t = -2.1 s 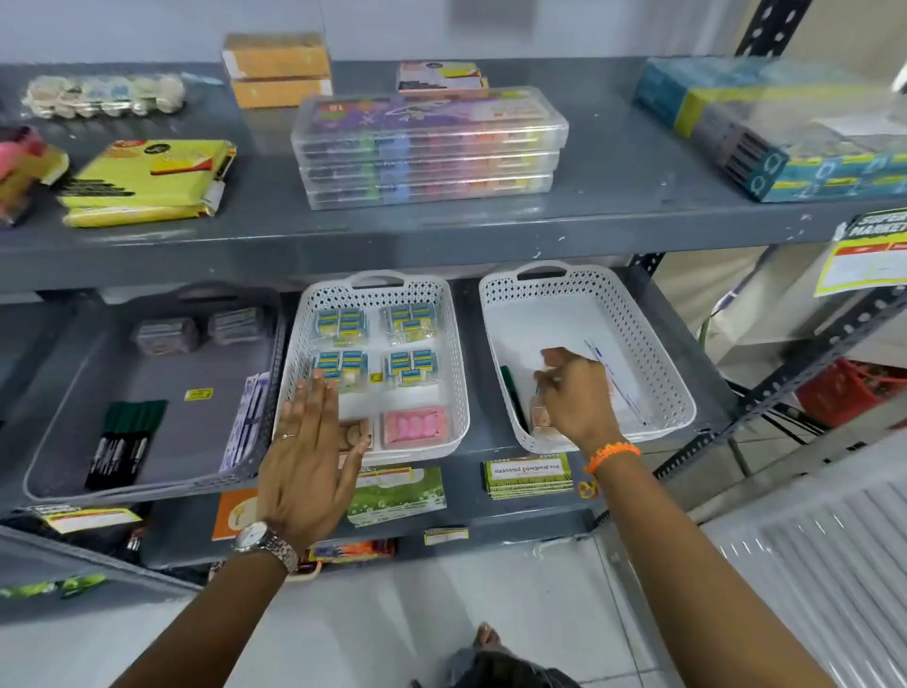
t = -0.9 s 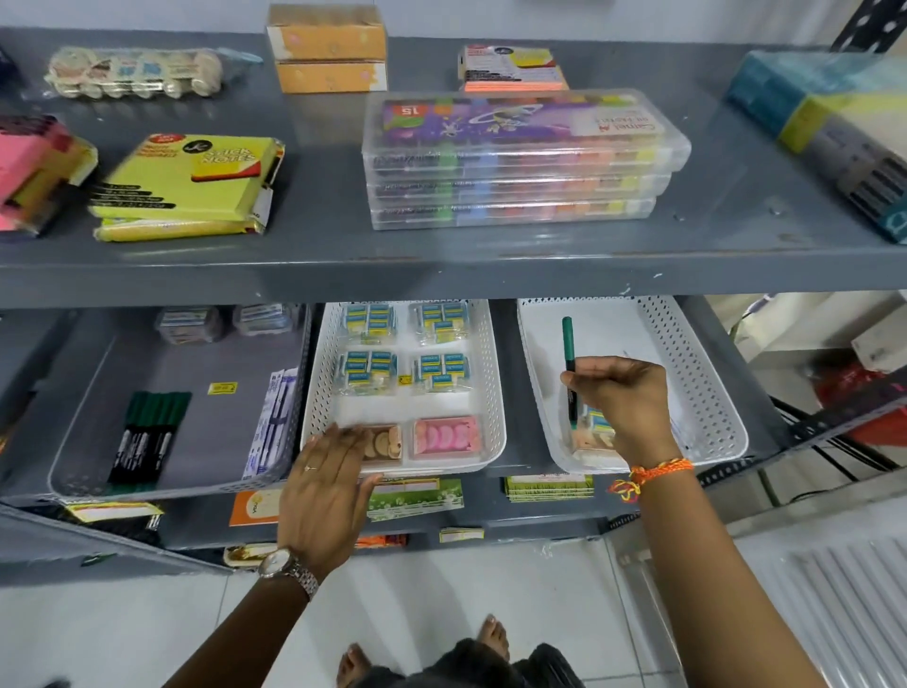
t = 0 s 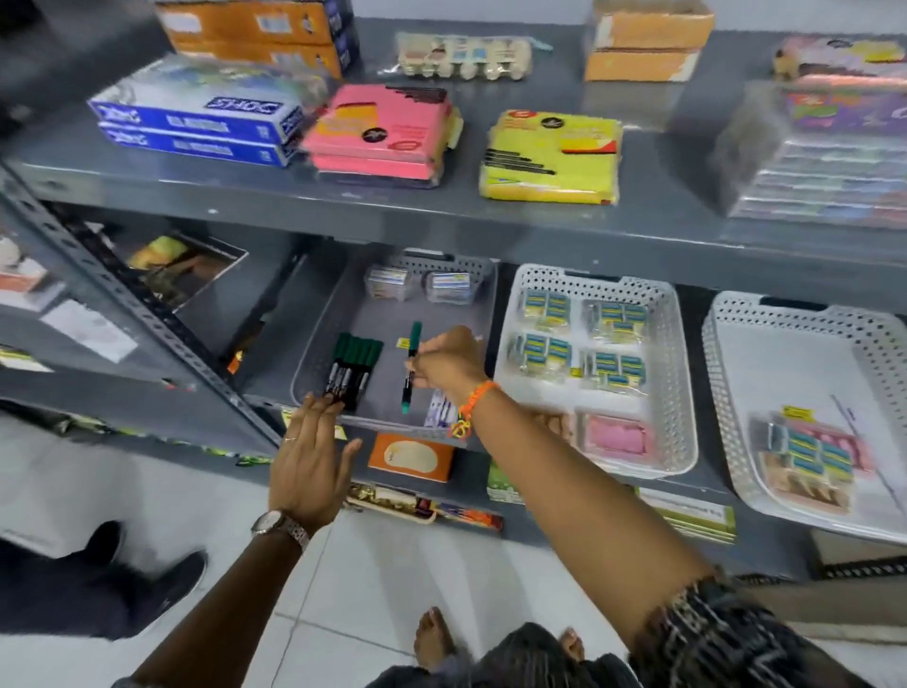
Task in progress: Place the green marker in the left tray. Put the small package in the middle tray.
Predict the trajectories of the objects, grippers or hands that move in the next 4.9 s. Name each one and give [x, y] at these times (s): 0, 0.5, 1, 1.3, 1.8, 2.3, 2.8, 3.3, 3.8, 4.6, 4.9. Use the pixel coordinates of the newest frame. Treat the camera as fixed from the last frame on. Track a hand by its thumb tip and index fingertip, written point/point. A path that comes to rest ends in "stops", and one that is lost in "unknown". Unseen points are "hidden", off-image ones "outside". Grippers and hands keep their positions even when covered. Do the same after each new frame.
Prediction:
green marker: [411, 367] [375, 378] stops
small clear pack of blue-yellow erasers: [812, 452] [812, 452] [812, 452] [812, 452] [812, 452] [797, 447] [808, 436] [735, 397] [618, 356] [624, 363] [624, 363]
tan biscuit-shaped eraser pack: [805, 485] [805, 485] [805, 485] [805, 485] [805, 485] [805, 485] [805, 485] [805, 485] [805, 485] [805, 485] [789, 476]
left hand: [353, 433]/[334, 408] [344, 441]/[333, 401] [354, 441]/[335, 397] [392, 446]/[376, 401] [468, 455]/[452, 410] [474, 452]/[456, 409] stops
right hand: [406, 370]/[414, 364] [374, 386]/[384, 378] [382, 377]/[391, 373] [435, 363]/[429, 362] [643, 394]/[632, 378] [816, 454]/[855, 461] [820, 441]/[827, 437] [746, 410]/[753, 392] [635, 358]/[643, 348] [744, 410]/[762, 393] [792, 468]/[814, 455]

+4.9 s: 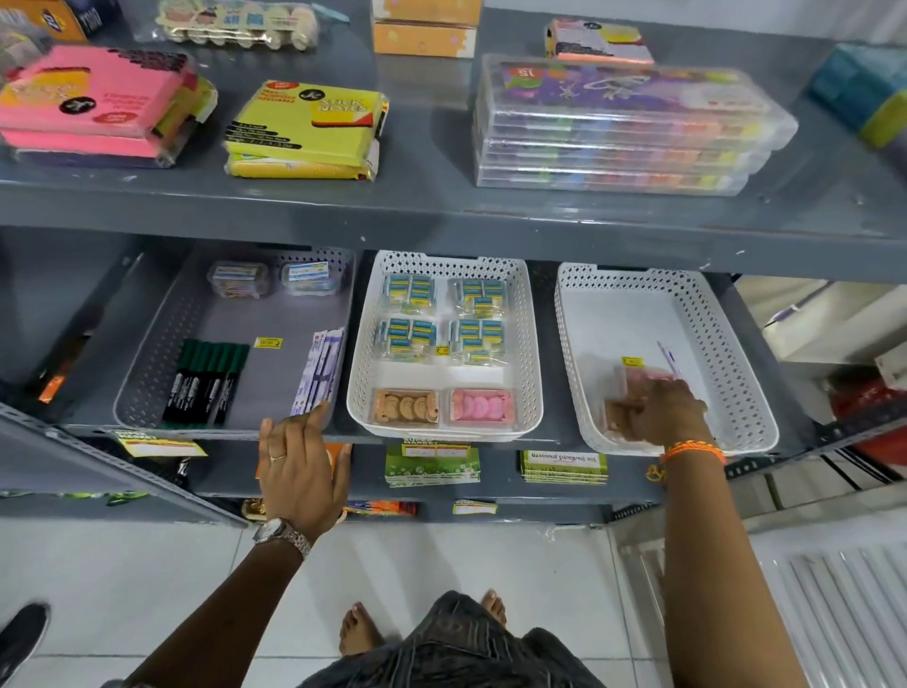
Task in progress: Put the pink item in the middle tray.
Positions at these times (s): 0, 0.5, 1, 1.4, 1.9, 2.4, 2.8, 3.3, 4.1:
tan biscuit-shaped eraser pack: [621, 418] [622, 390] [514, 359] [426, 377] [404, 400] stops
pink eraser pack: [648, 380] [648, 380] [648, 380] [648, 380] [648, 380] [643, 380] [637, 380] [617, 345] [489, 391]
right hand: [625, 411]/[644, 396] [626, 412]/[637, 376] [522, 394]/[527, 344] [439, 402]/[434, 360] [437, 395]/[442, 361] [648, 396]/[650, 372] [643, 399]/[651, 376] [609, 375]/[628, 333] [500, 410]/[495, 365]

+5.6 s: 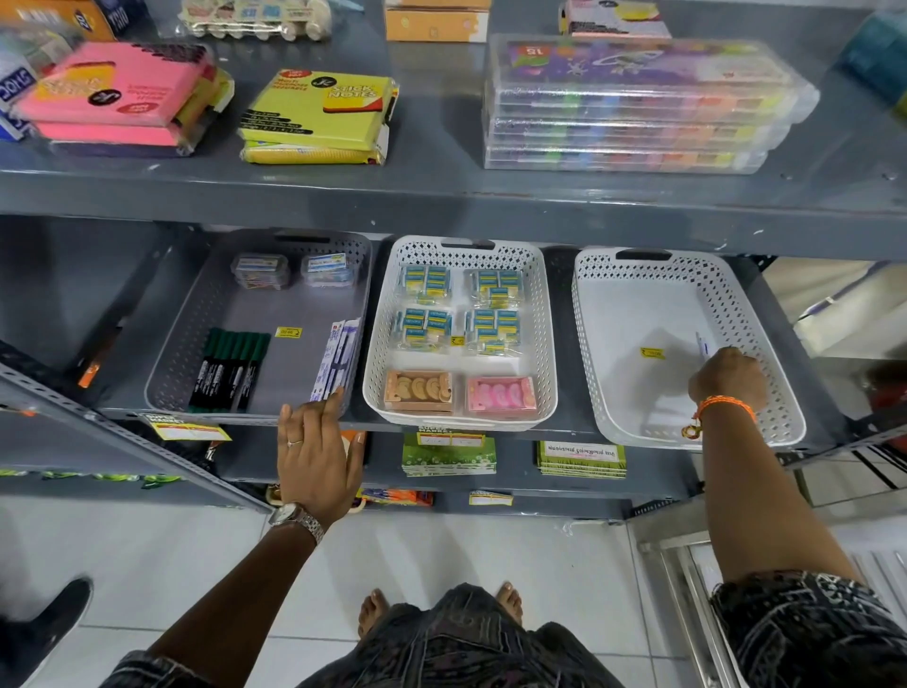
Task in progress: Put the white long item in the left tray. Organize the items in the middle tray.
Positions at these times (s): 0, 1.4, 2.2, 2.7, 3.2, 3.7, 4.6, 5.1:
long white packaged pen: [710, 363] [311, 322] [304, 368] [318, 358] stops
left hand: [355, 431]/[333, 391] [247, 424]/[218, 393] [202, 409]/[205, 383] [268, 355]/[260, 317] [258, 368]/[257, 334] [285, 338]/[283, 298] [414, 353]/[423, 323] [421, 348]/[426, 309]
right hand: [713, 380]/[730, 373] [335, 342]/[342, 317] [328, 347]/[325, 335] [317, 336]/[331, 315] [320, 345]/[327, 322] [360, 320]/[363, 292] [502, 360]/[495, 328] [490, 354]/[490, 302]

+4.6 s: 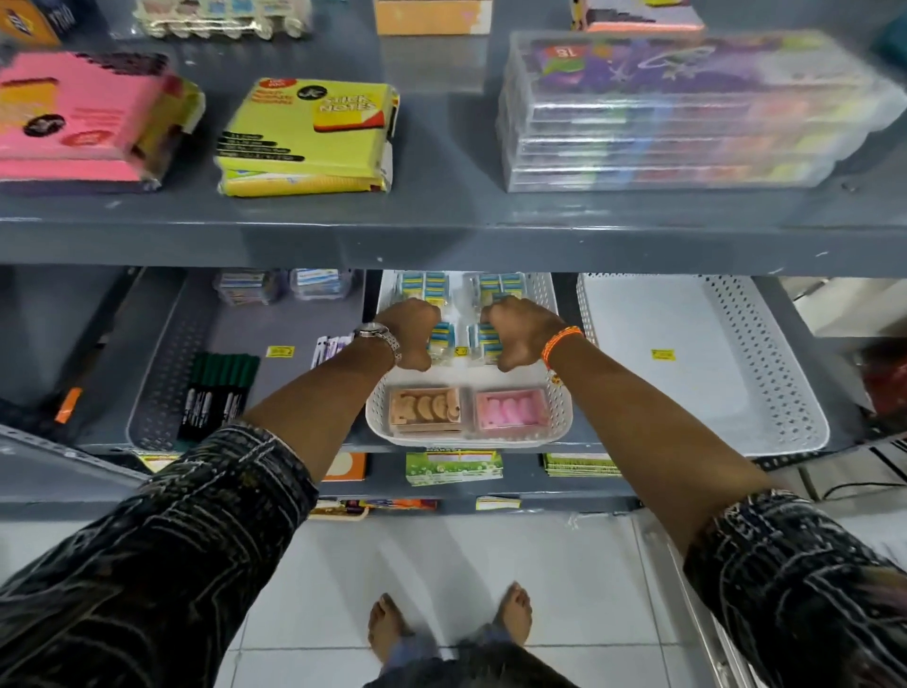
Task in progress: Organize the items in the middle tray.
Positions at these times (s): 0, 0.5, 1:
left hand: [417, 367]/[424, 335] [425, 364]/[427, 320] [425, 430]/[443, 389]
right hand: [509, 371]/[500, 337] [498, 367]/[494, 310] [510, 435]/[492, 399]

